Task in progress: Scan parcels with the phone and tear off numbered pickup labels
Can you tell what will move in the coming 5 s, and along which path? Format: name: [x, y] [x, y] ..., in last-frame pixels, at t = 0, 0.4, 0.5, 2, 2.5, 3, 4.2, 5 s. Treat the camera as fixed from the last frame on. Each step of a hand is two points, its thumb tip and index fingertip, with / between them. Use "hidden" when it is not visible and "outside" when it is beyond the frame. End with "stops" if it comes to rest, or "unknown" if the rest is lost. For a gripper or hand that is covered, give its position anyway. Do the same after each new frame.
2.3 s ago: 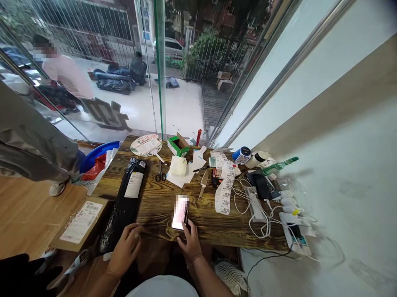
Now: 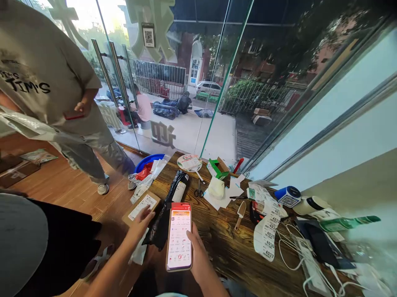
smartphone with lit screen: [180, 237] [176, 234] [174, 235] hidden [165, 244] hidden [143, 228] [142, 227]
flat cardboard parcel with white shipping label: [141, 210] [147, 212] [149, 213] [150, 212] [150, 211] [149, 210] [149, 210] [145, 208]
right hand: [188, 231]/[186, 217] [176, 226]/[179, 219] [175, 227]/[179, 220] unknown

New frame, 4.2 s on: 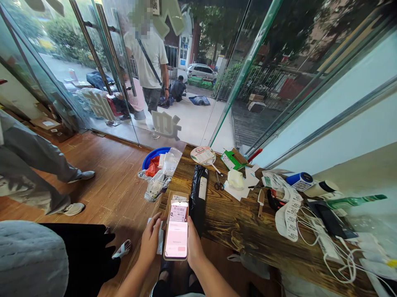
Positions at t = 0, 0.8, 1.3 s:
left hand: [159, 220]/[161, 215] [173, 201]/[170, 213] [173, 207]/[172, 218]
right hand: [188, 217]/[177, 215] [183, 230]/[181, 216] [189, 222]/[183, 213]

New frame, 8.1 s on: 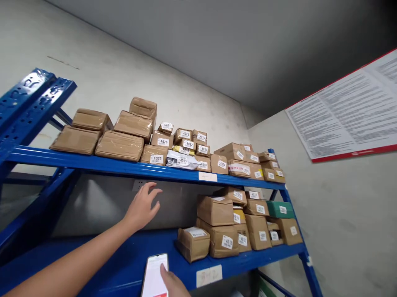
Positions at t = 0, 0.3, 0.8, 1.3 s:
small cardboard box labeled 4022: [187, 145] [187, 145] [187, 143] [197, 140]
left hand: [156, 200]/[160, 191] [157, 176]/[160, 168] [177, 140]/[182, 125] [178, 136]/[181, 126]

